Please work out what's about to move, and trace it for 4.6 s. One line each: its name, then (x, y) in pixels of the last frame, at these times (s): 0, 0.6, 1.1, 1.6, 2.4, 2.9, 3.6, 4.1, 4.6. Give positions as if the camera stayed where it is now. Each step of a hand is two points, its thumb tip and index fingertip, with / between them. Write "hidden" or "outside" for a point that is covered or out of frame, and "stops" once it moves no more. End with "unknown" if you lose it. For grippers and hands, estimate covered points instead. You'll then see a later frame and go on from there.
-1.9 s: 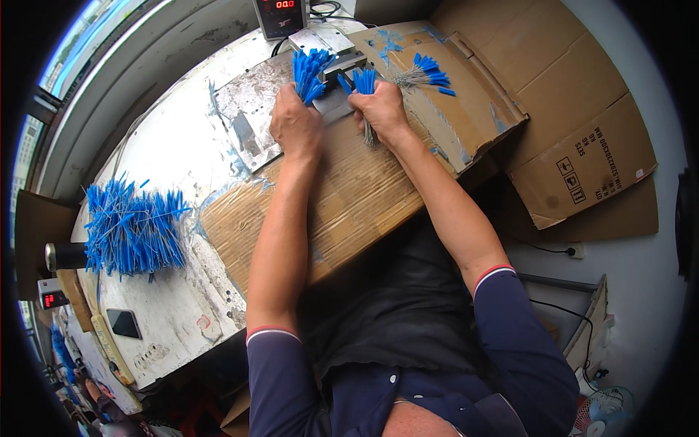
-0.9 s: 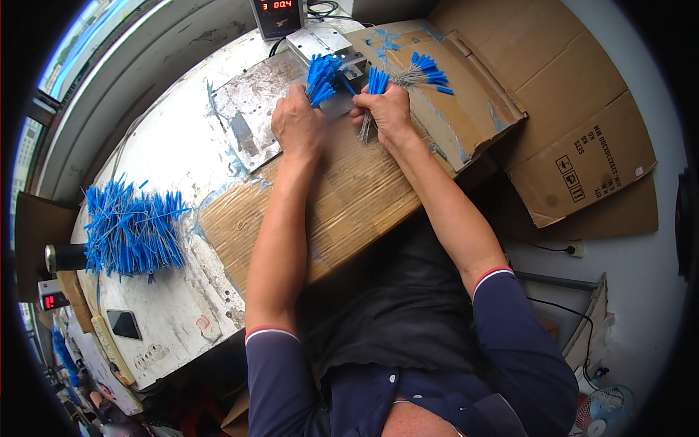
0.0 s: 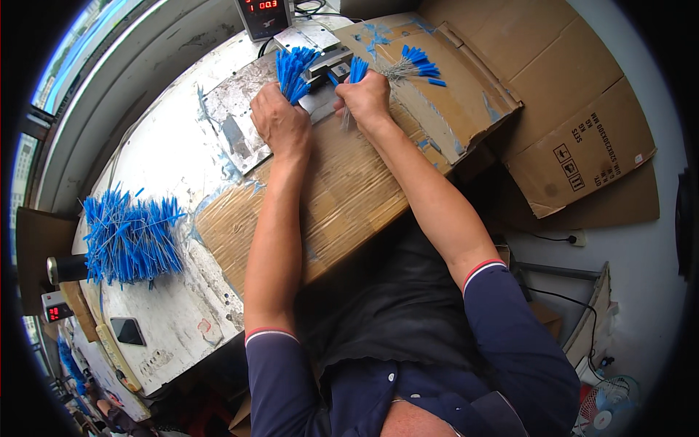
large bunch of blue-tipped wire seals: (293, 75) (305, 78) (316, 80) (300, 75) (309, 76) (318, 81) (299, 76) (309, 77) (318, 80)
left hand: (284, 100)/(278, 87) (297, 104)/(289, 89) (301, 103)/(299, 92) (290, 101)/(284, 88) (299, 100)/(291, 90) (300, 102)/(297, 93) (289, 99)/(286, 88) (298, 99)/(294, 92) (300, 101)/(300, 96)

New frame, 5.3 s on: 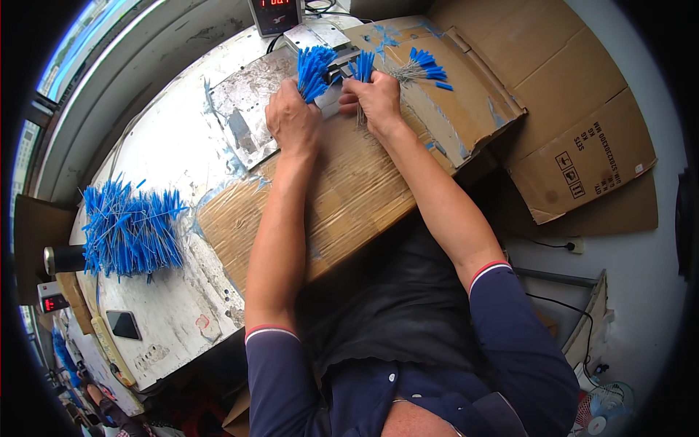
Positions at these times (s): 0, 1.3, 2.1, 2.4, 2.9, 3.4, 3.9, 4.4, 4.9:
right hand: (344, 81)/(348, 81) (346, 85)/(350, 91) (349, 82)/(353, 85) (352, 92)/(361, 91) (349, 89)/(357, 87) (347, 82)/(351, 86) (349, 93)/(354, 88) (349, 90)/(356, 86) (347, 79)/(351, 79)

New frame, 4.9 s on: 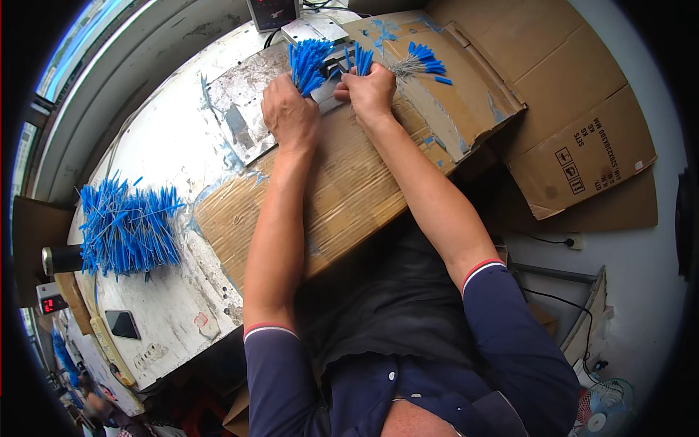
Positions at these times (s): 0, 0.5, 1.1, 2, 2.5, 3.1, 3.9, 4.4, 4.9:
small bunch of blue-tipped wire seals: (362, 67) (365, 75) (369, 79) (369, 84) (368, 84) (355, 74) (371, 84) (368, 81) (360, 75)
right hand: (345, 74)/(350, 73) (350, 81)/(352, 79) (352, 89)/(358, 84) (351, 83)/(357, 84) (350, 88)/(353, 90) (344, 81)/(347, 87) (349, 88)/(354, 87) (347, 87)/(352, 86) (345, 81)/(348, 82)

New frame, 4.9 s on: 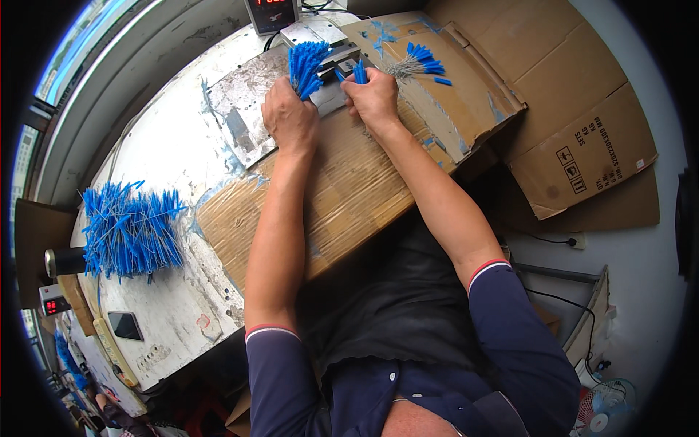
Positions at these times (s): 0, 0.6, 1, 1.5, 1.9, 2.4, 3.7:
large bunch of blue-tipped wire seals: (306, 70) (318, 74) (324, 77) (310, 71) stops
left hand: (295, 93)/(291, 84) (303, 96)/(301, 89) (304, 97)/(304, 90) (299, 91)/(296, 87) (298, 93)/(295, 90) (293, 92)/(291, 82) (294, 94)/(291, 88)
right hand: (344, 83)/(347, 84) (347, 89)/(349, 87) (351, 91)/(357, 92) (349, 92)/(358, 96) (352, 96)/(359, 95) (342, 82)/(350, 81) (352, 94)/(355, 94)

